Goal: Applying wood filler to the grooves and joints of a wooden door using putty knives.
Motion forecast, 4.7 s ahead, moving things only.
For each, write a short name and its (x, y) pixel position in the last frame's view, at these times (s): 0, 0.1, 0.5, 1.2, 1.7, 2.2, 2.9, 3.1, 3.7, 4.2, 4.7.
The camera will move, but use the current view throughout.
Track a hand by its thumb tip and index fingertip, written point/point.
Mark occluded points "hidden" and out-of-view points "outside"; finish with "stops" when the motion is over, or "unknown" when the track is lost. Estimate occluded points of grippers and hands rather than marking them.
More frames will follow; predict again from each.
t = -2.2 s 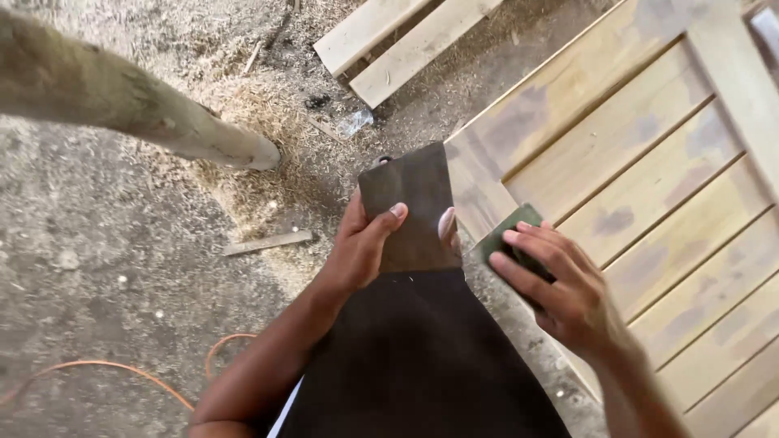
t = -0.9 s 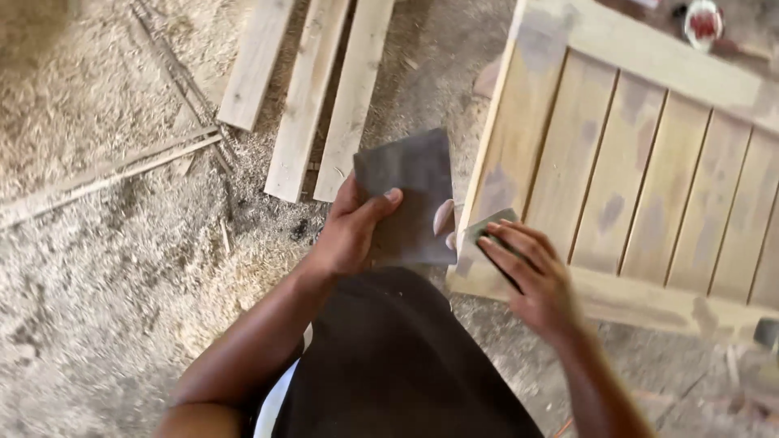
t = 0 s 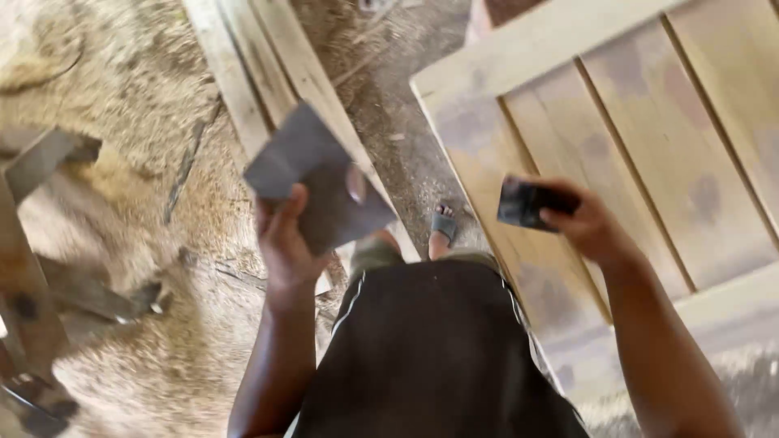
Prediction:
large grey metal scraper blade: (318, 179) (327, 128) (422, 26) outside outside outside outside outside outside outside outside
small dark putty scraper: (533, 204) (549, 173) (550, 122) (518, 95) (505, 101) (503, 96) (507, 102) (508, 102) (502, 95) (508, 101) (479, 97)
left hand: (311, 191)/(306, 153) (327, 151)/(320, 115) (407, 17)/(409, 4) outside outside outside outside outside outside outside outside
right hand: (539, 212)/(523, 188) (554, 190)/(547, 158) (547, 124)/(535, 107) (532, 104)/(520, 95) (521, 113)/(506, 107) (516, 110)/(500, 104) (524, 115)/(502, 104) (530, 113)/(505, 108) (516, 107)/(500, 104) (527, 115)/(507, 103) (480, 112)/(476, 100)

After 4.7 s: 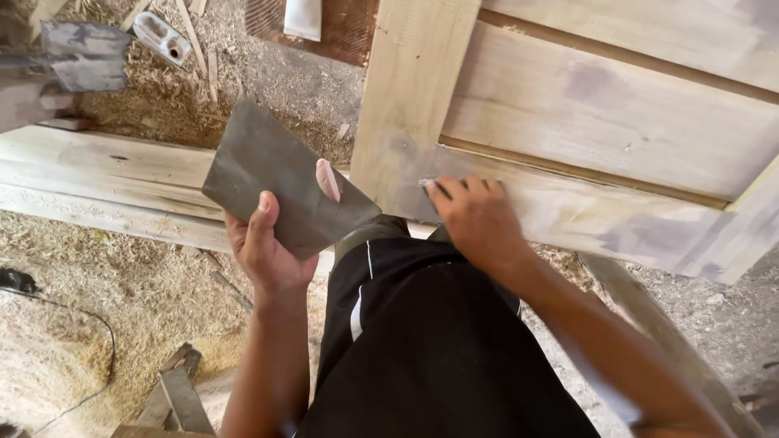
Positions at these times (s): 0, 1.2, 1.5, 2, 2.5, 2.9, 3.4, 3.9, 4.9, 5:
large grey metal scraper blade: (284, 180) (680, 268) (706, 284) (596, 280) (468, 254) (488, 282) (520, 281) (490, 287) (514, 290) (514, 292)
small dark putty scraper: (438, 187) (723, 403) (715, 397) (759, 367) (765, 213) (708, 194) (696, 207) (694, 207) (701, 209) (702, 210)
left hand: (267, 197)/(256, 170) (670, 278)/(686, 242) (692, 297)/(718, 255) (566, 322)/(544, 292) (458, 283)/(438, 255) (493, 290)/(455, 260) (534, 294)/(487, 262) (483, 296)/(465, 262) (518, 311)/(481, 292) (519, 312)/(482, 292)
right hand: (458, 207)/(437, 188) outside/(650, 431) outside/(644, 419) (715, 396)/(690, 373) outside/(744, 190) (735, 195)/(688, 183) (710, 214)/(689, 201) (709, 211)/(687, 201) (716, 219)/(693, 208) (718, 221)/(694, 211)

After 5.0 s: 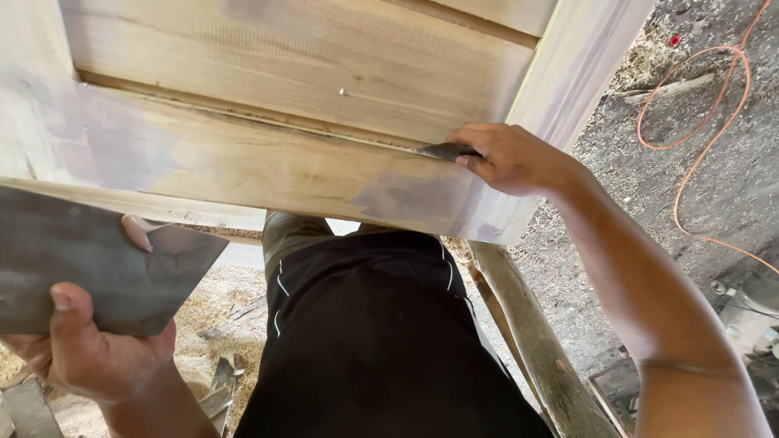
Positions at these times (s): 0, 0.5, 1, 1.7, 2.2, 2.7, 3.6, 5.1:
large grey metal scraper blade: (95, 262) (210, 202) (417, 197) (377, 191) (402, 218) (263, 194) (139, 195) (145, 218)
small dark putty scraper: (448, 152) (518, 125) (537, 393) (500, 382) (444, 338) (452, 233) (475, 133) (452, 138)
left hand: (76, 287)/(16, 264) (203, 223)/(187, 187) (378, 202)/(381, 153) (361, 201)/(365, 145) (393, 249)/(410, 197) (272, 239)/(243, 218) (160, 243)/(58, 204) (157, 271)/(91, 244)
right hand: (458, 163)/(446, 155) (528, 155)/(512, 127) (535, 399)/outside (501, 411)/(450, 413) (451, 399)/(396, 379) (488, 258)/(439, 252) (482, 138)/(462, 123) (459, 140)/(450, 128)

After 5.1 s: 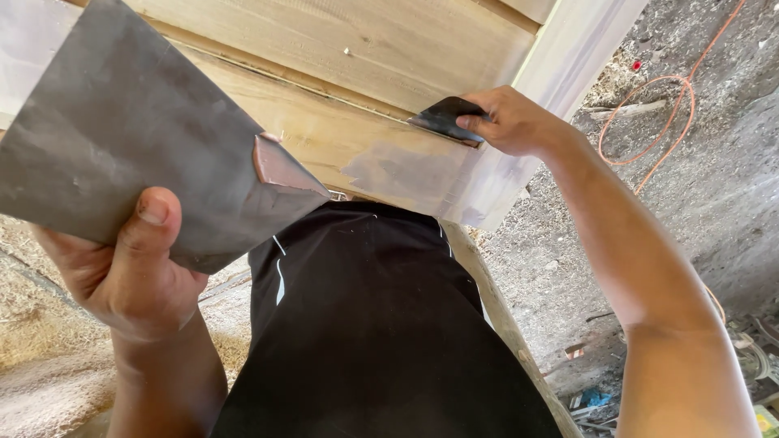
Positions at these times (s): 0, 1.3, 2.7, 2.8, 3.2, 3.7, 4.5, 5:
large grey metal scraper blade: (148, 146) (133, 161) (150, 155) (156, 152) (175, 117) (260, 74) (340, 153) (84, 186)
small dark putty scraper: (450, 120) (449, 123) (451, 126) (452, 129) (460, 147) (463, 186) (473, 360) (244, 320)
left hand: (157, 206)/(85, 166) (152, 219)/(91, 183) (157, 212)/(92, 172) (164, 203)/(103, 169) (182, 171)/(122, 132) (257, 106)/(231, 91) (296, 142)/(311, 106) (11, 189)/(62, 100)
right hand: (458, 122)/(449, 111) (455, 125)/(453, 119) (459, 135)/(458, 126) (460, 138)/(459, 128) (477, 161)/(467, 150) (467, 203)/(448, 171) (486, 411)/outside (286, 347)/(262, 351)

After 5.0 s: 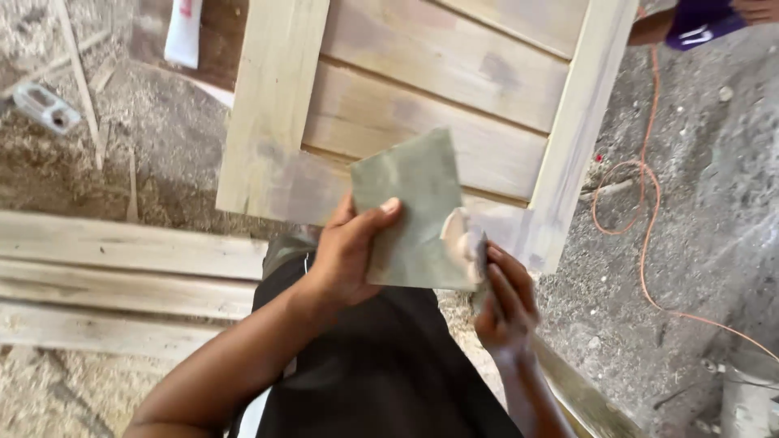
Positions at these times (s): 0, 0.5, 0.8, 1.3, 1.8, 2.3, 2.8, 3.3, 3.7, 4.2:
large grey metal scraper blade: (413, 209) (430, 235) (413, 207) (390, 196) (409, 142) (511, 136) (493, 51) (547, 142) (566, 171) (538, 192)
small dark putty scraper: (481, 274) (486, 312) (552, 385) (471, 244) (518, 207) (563, 154) (579, 169) (624, 162) (639, 20) outside
left hand: (396, 209)/(399, 178) (415, 234)/(430, 199) (397, 201)/(402, 166) (371, 185)/(375, 157) (400, 139)/(400, 133) (511, 135)/(514, 127) (487, 54)/(484, 35) (541, 133)/(527, 126) (564, 169)/(544, 158) (543, 189)/(526, 183)
right hand: (501, 291)/(505, 277) (488, 339)/(459, 313) (539, 405)/(563, 403) (479, 262)/(481, 244) (534, 208)/(524, 200) (544, 170)/(532, 150) (589, 191)/(581, 174) (635, 160)/(634, 146) (648, 27)/(632, 15) outside

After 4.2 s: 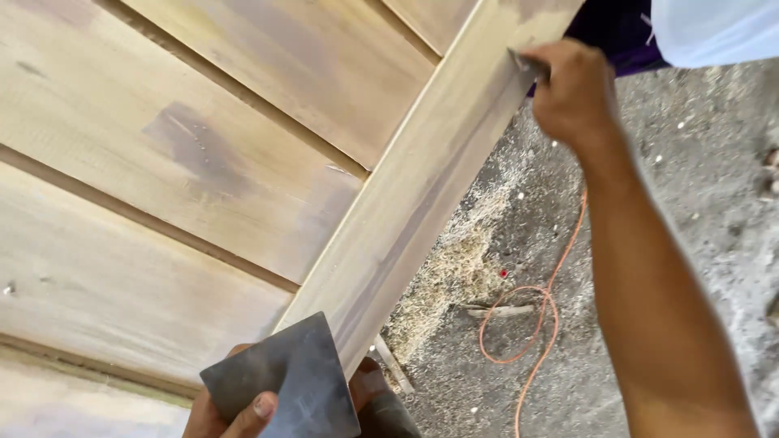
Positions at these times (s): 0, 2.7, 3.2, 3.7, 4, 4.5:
large grey metal scraper blade: (282, 384) hidden (431, 59) outside outside outside
small dark putty scraper: (529, 66) outside outside outside outside (637, 24)
right hand: (544, 73)/(522, 53) outside outside outside outside (671, 21)/(611, 16)

